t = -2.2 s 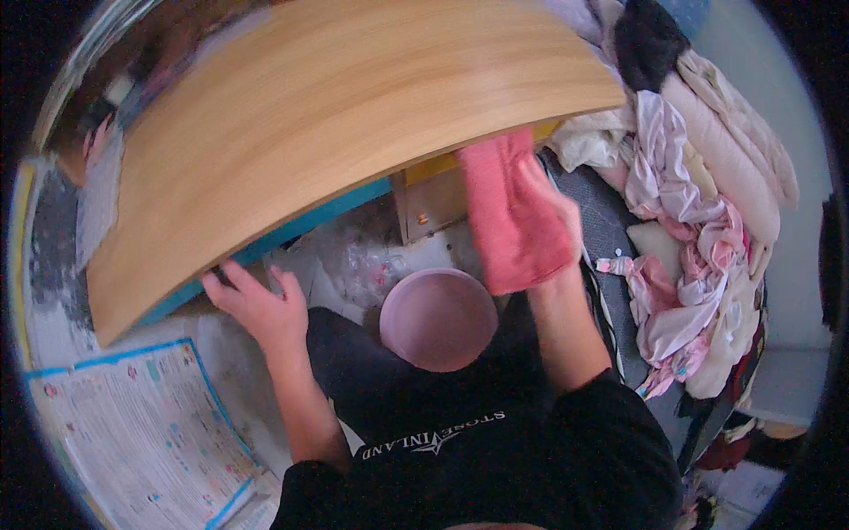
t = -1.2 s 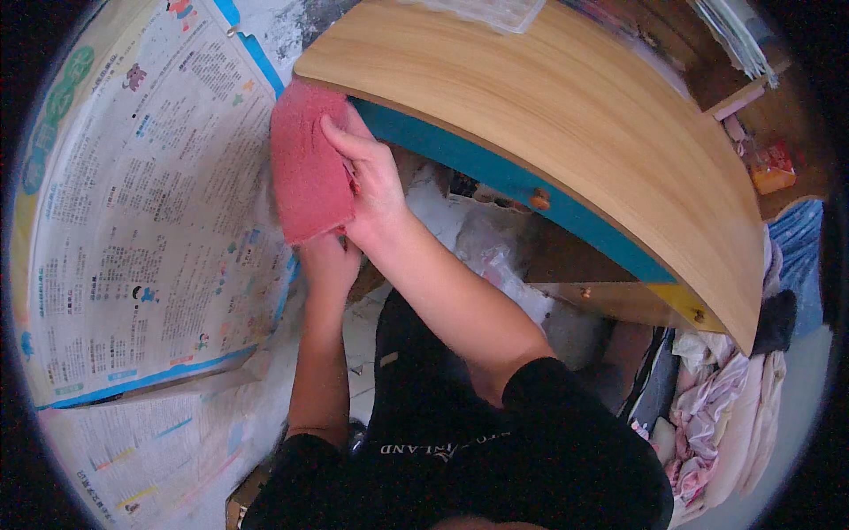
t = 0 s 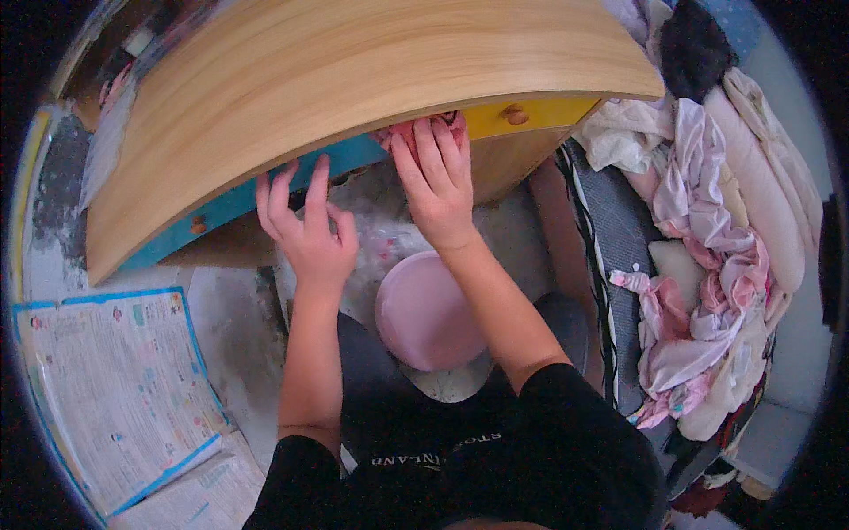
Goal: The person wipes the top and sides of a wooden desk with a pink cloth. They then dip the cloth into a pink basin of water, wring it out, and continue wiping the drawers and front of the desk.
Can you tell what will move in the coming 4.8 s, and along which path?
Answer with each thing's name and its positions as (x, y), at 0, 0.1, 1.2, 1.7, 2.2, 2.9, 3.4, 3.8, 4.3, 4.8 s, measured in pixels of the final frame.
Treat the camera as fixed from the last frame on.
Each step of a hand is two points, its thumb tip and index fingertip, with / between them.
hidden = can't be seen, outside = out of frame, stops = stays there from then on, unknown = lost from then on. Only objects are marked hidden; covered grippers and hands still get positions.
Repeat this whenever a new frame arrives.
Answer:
pink cloth: (422, 132) (417, 133) (433, 122) (436, 138) (437, 112) (429, 149) (441, 122) (438, 146) (433, 150) (576, 118)
left hand: (329, 205)/(324, 159) (328, 210)/(323, 163) (347, 243)/(335, 205) (318, 232)/(293, 192) (334, 221)/(302, 180) unknown
right hand: (406, 168)/(394, 138) (408, 172)/(397, 145) (427, 160)/(411, 133) (429, 166)/(417, 138) (424, 135)/(404, 105) (422, 173)/(407, 151) (432, 150)/(415, 124) (441, 176)/(425, 160) (424, 181)/(409, 160) (589, 108)/(609, 78)

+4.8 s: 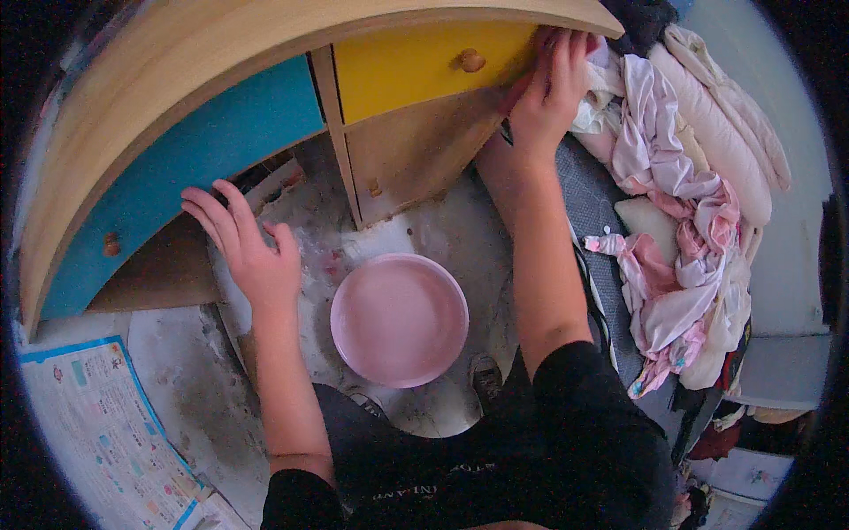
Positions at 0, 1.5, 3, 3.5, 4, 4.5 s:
pink cloth: (531, 73) (542, 78) (511, 78) (507, 83) (511, 81) (518, 95)
right hand: (543, 62)/(562, 27) (550, 76)/(565, 48) (489, 103)/(490, 72) (489, 105)/(491, 76) (498, 105)/(498, 78) (510, 100)/(514, 77)

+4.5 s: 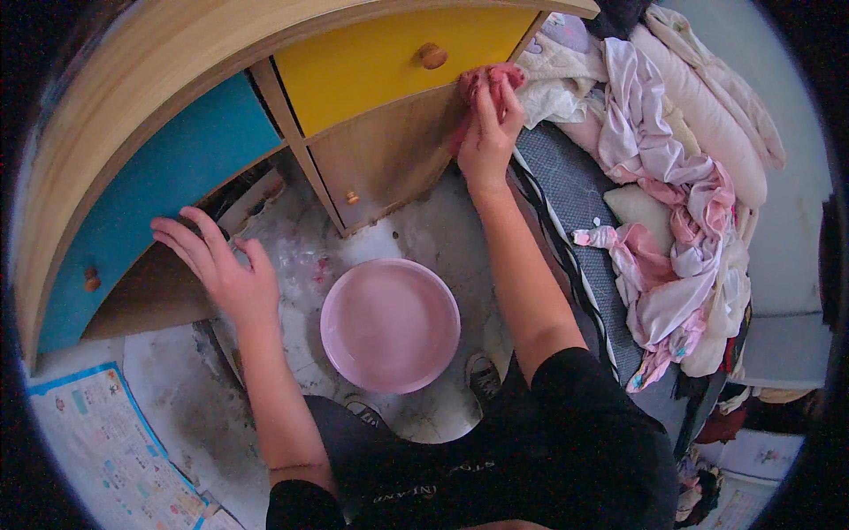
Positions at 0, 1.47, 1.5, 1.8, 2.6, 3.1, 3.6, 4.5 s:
pink cloth: (488, 87) (353, 136) (333, 144) (335, 79) (331, 146) (393, 287) (416, 332) (396, 314)
left hand: (235, 237)/(190, 199) (233, 242)/(193, 197) (233, 242)/(192, 197) (232, 243)/(191, 199) (239, 241)/(202, 194) (293, 254)/(281, 211) (404, 324)/(398, 314) (387, 345)/(391, 327)
right hand: (480, 94)/(483, 69) (340, 168)/(336, 134) (326, 178)/(315, 145) (345, 127)/(315, 96) (325, 182)/(306, 166) (379, 276)/(384, 247) (394, 317)/(392, 326) (402, 304)/(406, 291)

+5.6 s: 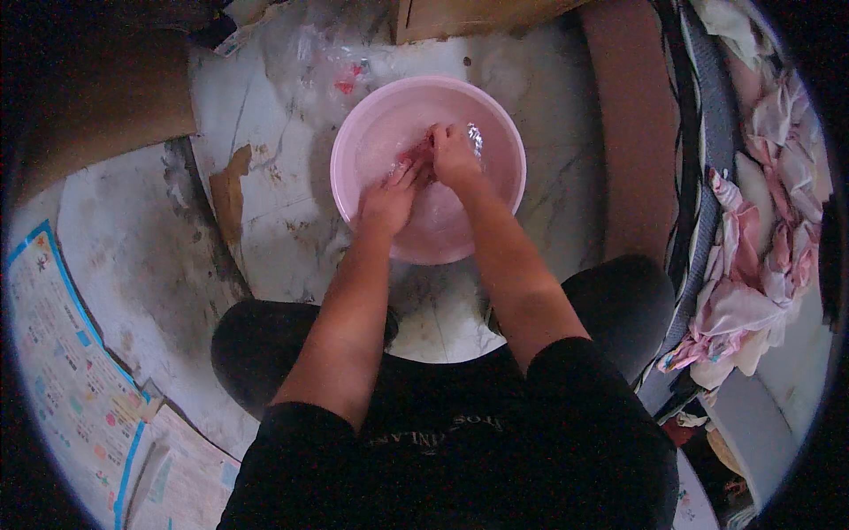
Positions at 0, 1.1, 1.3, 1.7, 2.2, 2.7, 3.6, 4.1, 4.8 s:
pink cloth: (418, 159) (430, 161) (434, 164) (430, 164) (429, 167) (434, 164) (448, 188) (428, 189) (449, 171)
left hand: (403, 196)/(421, 169) (414, 178)/(405, 154) (415, 188)/(419, 170) (411, 197)/(416, 181) (420, 195)/(425, 168) (423, 188)/(408, 178) (473, 166)/(474, 175) (457, 179)/(464, 186) (438, 185)/(435, 163)
right hand: (431, 150)/(435, 134) (430, 167)/(430, 149) (444, 153)/(465, 130) (440, 144)/(448, 124) (433, 152)/(439, 135) (442, 154)/(456, 140) (483, 183)/(476, 109) (472, 164)/(449, 123) (466, 185)/(464, 164)

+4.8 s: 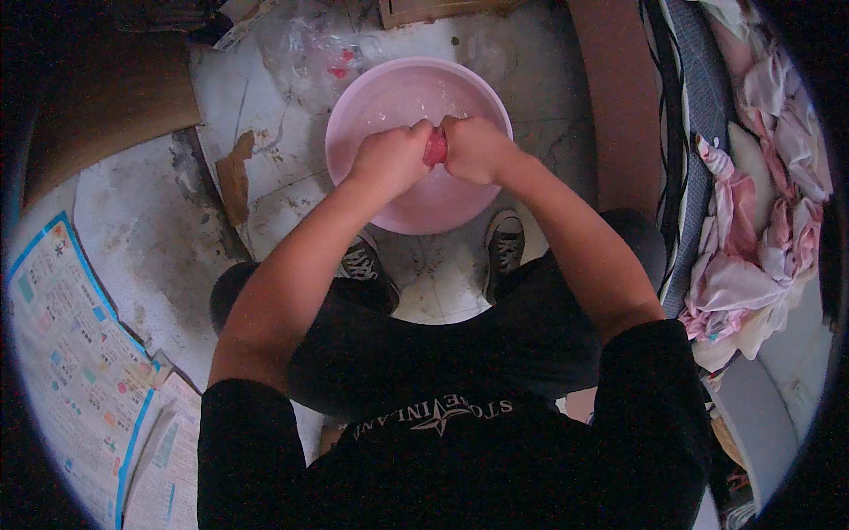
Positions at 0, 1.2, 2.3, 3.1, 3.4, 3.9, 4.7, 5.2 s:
pink cloth: (435, 146) (434, 147) (433, 153) (436, 155) (434, 153) (434, 164) (434, 148) (444, 125)
left hand: (425, 159)/(421, 138) (417, 149)/(423, 136) (415, 163)/(416, 143) (418, 161)/(412, 150) (411, 152)/(407, 145) (422, 196)/(422, 178) (418, 156)/(422, 127) (436, 162)/(432, 134)
right hand: (452, 158)/(450, 138) (441, 173)/(444, 174) (448, 171)/(447, 163) (459, 168)/(462, 160) (449, 177)/(449, 171) (456, 169)/(456, 145) (460, 179)/(466, 170) (474, 116)/(464, 95)

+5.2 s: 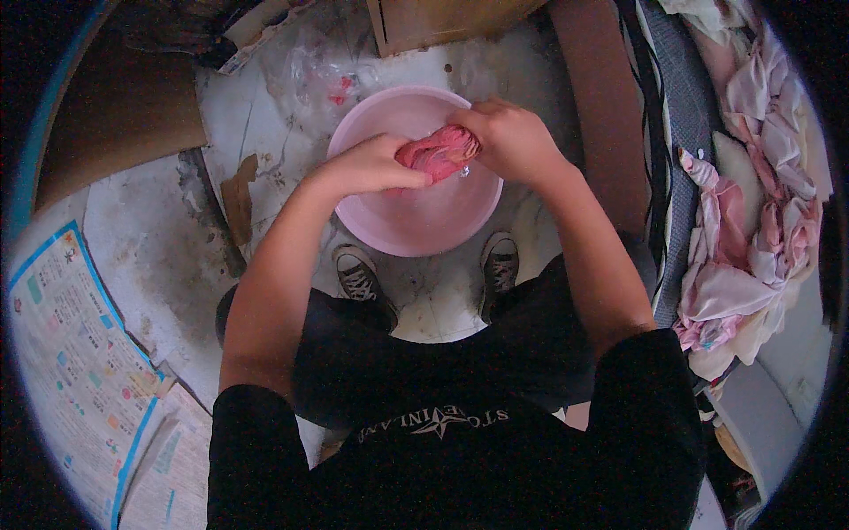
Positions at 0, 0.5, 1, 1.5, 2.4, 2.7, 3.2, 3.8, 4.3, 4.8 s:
pink cloth: (438, 151) (443, 117) (439, 103) (448, 104) (431, 77) (475, 76) hidden hidden outside outside
left hand: (430, 187)/(427, 160) (442, 139)/(440, 114) (406, 103)/(416, 89) (403, 82)/(408, 67) (423, 78)/(428, 72) (437, 91)/(459, 72) (361, 28)/(386, 20) (359, 46)/(379, 38) (335, 54)/(346, 44) (193, 39)/(125, 10)
right hand: (466, 142)/(456, 122) (475, 103)/(467, 72) (472, 95)/(458, 76) (505, 71)/(487, 74) (414, 138)/(441, 89) (466, 86)/(490, 57) unknown

